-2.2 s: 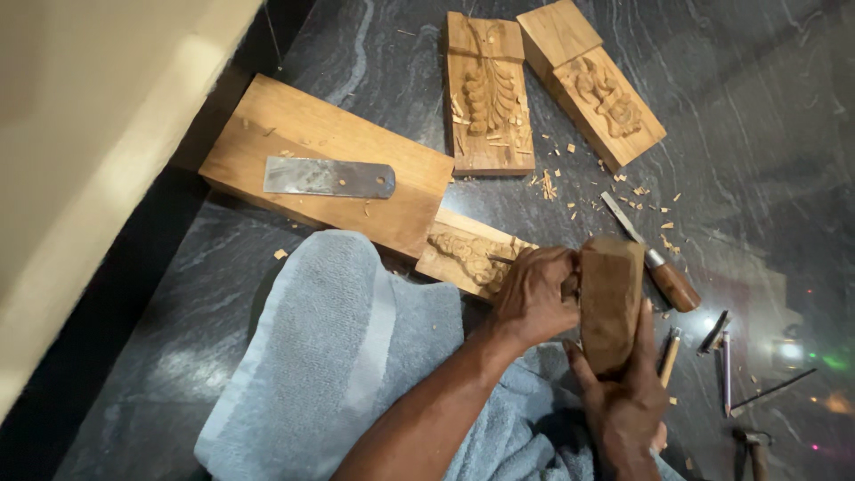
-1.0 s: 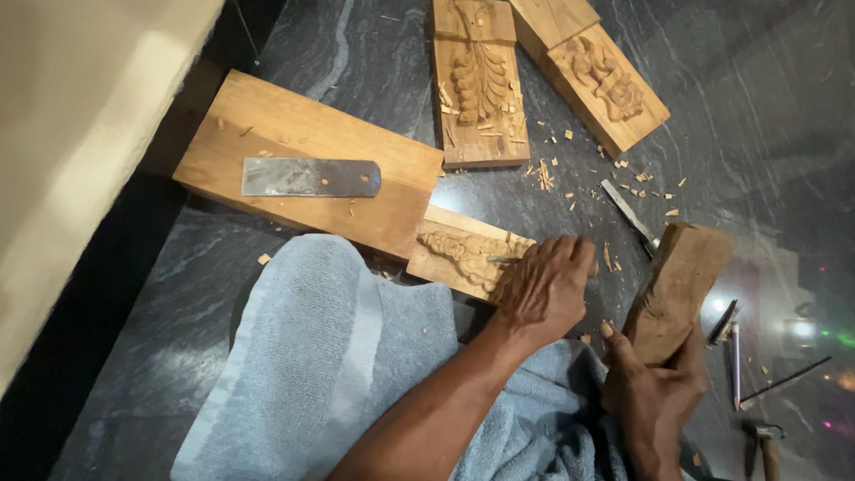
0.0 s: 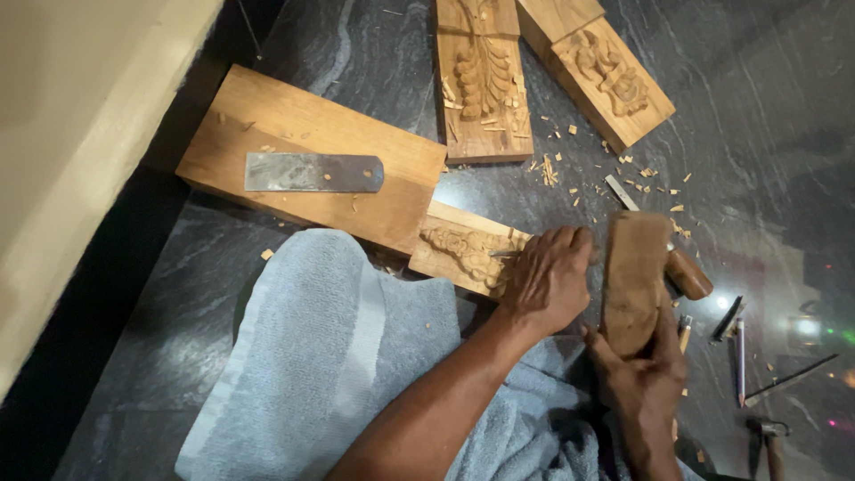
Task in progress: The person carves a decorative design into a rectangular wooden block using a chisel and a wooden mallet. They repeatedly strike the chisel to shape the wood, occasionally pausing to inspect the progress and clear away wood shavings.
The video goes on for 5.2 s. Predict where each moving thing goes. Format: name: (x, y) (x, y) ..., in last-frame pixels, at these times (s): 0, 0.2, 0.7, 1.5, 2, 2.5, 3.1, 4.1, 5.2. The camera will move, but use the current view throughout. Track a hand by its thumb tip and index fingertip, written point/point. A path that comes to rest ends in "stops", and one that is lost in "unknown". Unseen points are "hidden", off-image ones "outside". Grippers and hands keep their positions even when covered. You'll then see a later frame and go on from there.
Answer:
wooden block mallet: (633, 287) (636, 286) (647, 284) (648, 280) (617, 279) (687, 290) (675, 290) (631, 291) (663, 290)
left hand: (574, 267)/(583, 252) (575, 267)/(584, 253) (575, 265)/(582, 252) (568, 262)/(575, 250) (565, 256)/(571, 244) (581, 287)/(591, 280) (569, 270)/(580, 266) (566, 270)/(575, 259) (570, 275)/(582, 271)
right hand: (588, 329)/(653, 283) (589, 327)/(654, 280) (592, 322)/(652, 285) (595, 318)/(665, 274) (586, 329)/(664, 276) (629, 326)/(685, 292) (619, 325)/(676, 292) (587, 337)/(651, 290) (610, 326)/(672, 289)

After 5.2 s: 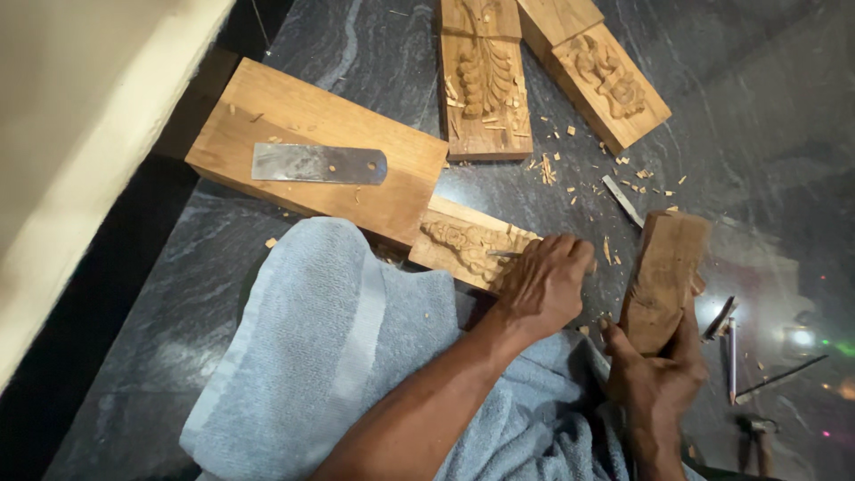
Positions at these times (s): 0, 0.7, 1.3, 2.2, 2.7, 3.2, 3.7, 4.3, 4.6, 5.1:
wooden block mallet: (663, 287) (622, 287) (627, 284) (616, 288) (630, 291) (664, 292) (661, 290) (622, 286) (640, 283) (641, 276)
left hand: (572, 271)/(583, 267) (569, 270)/(580, 262) (570, 271)/(581, 262) (564, 269)/(574, 264) (559, 275)/(570, 269) (569, 274)/(578, 268) (565, 268)/(580, 262) (568, 269)/(578, 258) (567, 264)/(578, 253) (567, 255)/(579, 246)
right hand: (610, 322)/(672, 287) (585, 329)/(633, 285) (591, 329)/(625, 290) (577, 332)/(648, 284) (585, 334)/(664, 288) (607, 328)/(680, 295) (602, 326)/(677, 288) (584, 329)/(641, 281) (595, 323)/(647, 283) (597, 316)/(660, 270)

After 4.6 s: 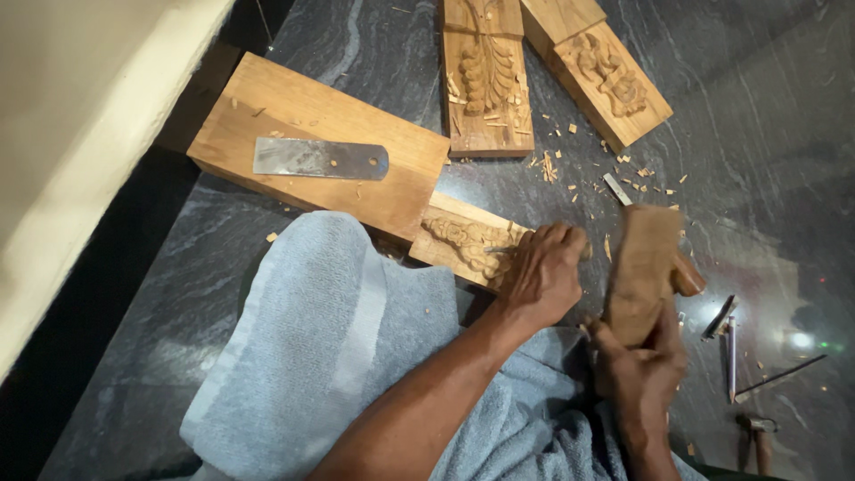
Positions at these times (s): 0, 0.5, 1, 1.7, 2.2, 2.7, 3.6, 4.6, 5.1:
wooden block mallet: (640, 281) (640, 273) (652, 273) (656, 263) (658, 257) (667, 263) (629, 259) (667, 259) (667, 260)
left hand: (567, 261)/(577, 251) (567, 252)/(579, 243) (565, 253)/(576, 243) (566, 249)/(579, 234) (573, 256)/(582, 234) (564, 253)/(580, 237) (565, 254)/(576, 241) (561, 248)/(573, 233) (558, 247)/(569, 233)
right hand: (594, 320)/(646, 281) (597, 314)/(660, 268) (605, 313)/(652, 277) (611, 303)/(674, 255) (611, 301)/(676, 255) (614, 303)/(679, 256) (597, 304)/(652, 260) (613, 305)/(689, 259) (611, 300)/(684, 258)

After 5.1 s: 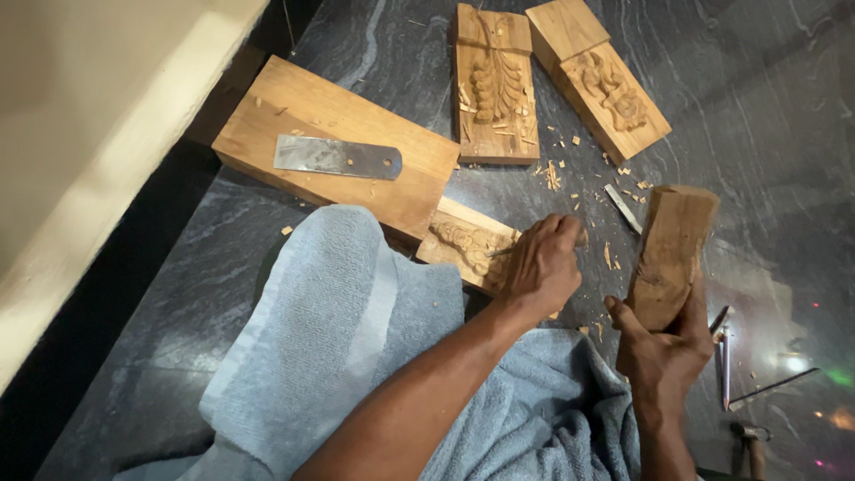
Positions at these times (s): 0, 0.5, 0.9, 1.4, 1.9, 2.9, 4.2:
wooden block mallet: (668, 263) (626, 262) (682, 272) (669, 280) (666, 286) (631, 286) (612, 287)
narrow carving chisel: (541, 244) (541, 248) (556, 266) (542, 258) (542, 260) (542, 260) (535, 260)
left hand: (562, 249)/(573, 235) (565, 254)/(573, 243) (578, 281)/(596, 275) (567, 269)/(580, 260) (569, 270)/(582, 266) (566, 276)/(578, 262) (558, 272)/(568, 265)
right hand: (613, 301)/(685, 262) (594, 307)/(664, 260) (624, 307)/(701, 269) (617, 319)/(686, 279) (616, 328)/(672, 295) (591, 332)/(637, 295) (583, 332)/(653, 286)

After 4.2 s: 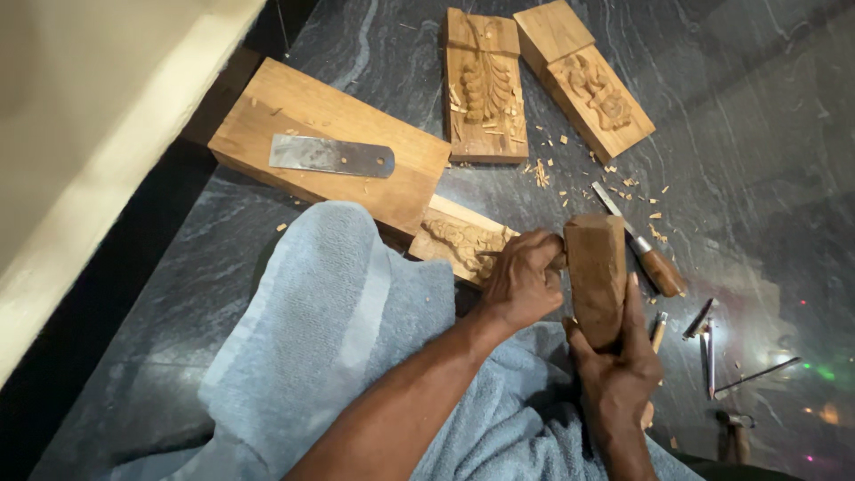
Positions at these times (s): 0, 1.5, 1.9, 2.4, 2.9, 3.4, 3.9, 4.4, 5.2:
wooden block mallet: (597, 282) (617, 283) (626, 282) (647, 282) (647, 282) (605, 278) (616, 277) (628, 283) (607, 289)
left hand: (545, 268)/(555, 261) (550, 273)/(566, 265) (551, 269)/(564, 258) (555, 278)/(571, 271) (551, 266)/(566, 260) (549, 269)/(564, 253) (549, 266)/(564, 249) (546, 272)/(562, 265) (541, 264)/(550, 258)
right hand: (570, 327)/(636, 280) (579, 322)/(612, 292) (581, 322)/(621, 287) (594, 317)/(664, 277) (597, 322)/(656, 284) (577, 323)/(619, 278) (580, 320)/(627, 280) (582, 322)/(653, 278) (575, 336)/(639, 289)

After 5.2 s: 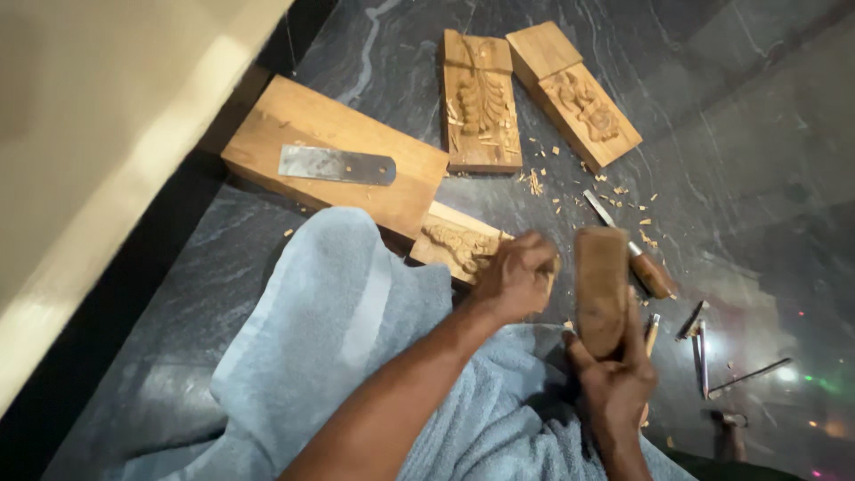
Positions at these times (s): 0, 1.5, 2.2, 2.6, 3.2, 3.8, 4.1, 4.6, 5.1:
wooden block mallet: (601, 291) (608, 294) (571, 259) (569, 271) (571, 272) (573, 237) (553, 173) (512, 195) (514, 202)
narrow carving chisel: (516, 261) (446, 224) (438, 213) (434, 216) (442, 217) (455, 224) (452, 223) (457, 227) (463, 232)
left hand: (537, 268)/(545, 263) (464, 238)/(450, 245) (455, 221)/(445, 232) (457, 230)/(455, 244) (465, 232)/(462, 246) (473, 237)/(457, 251) (473, 238)/(460, 249) (472, 237)/(461, 249) (479, 241)/(470, 247)
right hand: (571, 337)/(631, 291) (572, 328)/(624, 292) (543, 290)/(565, 276) (539, 293)/(557, 280) (540, 294)/(559, 281) (552, 284)/(604, 240) (562, 237)/(607, 155) (562, 214)/(535, 168) (563, 233)/(550, 181)

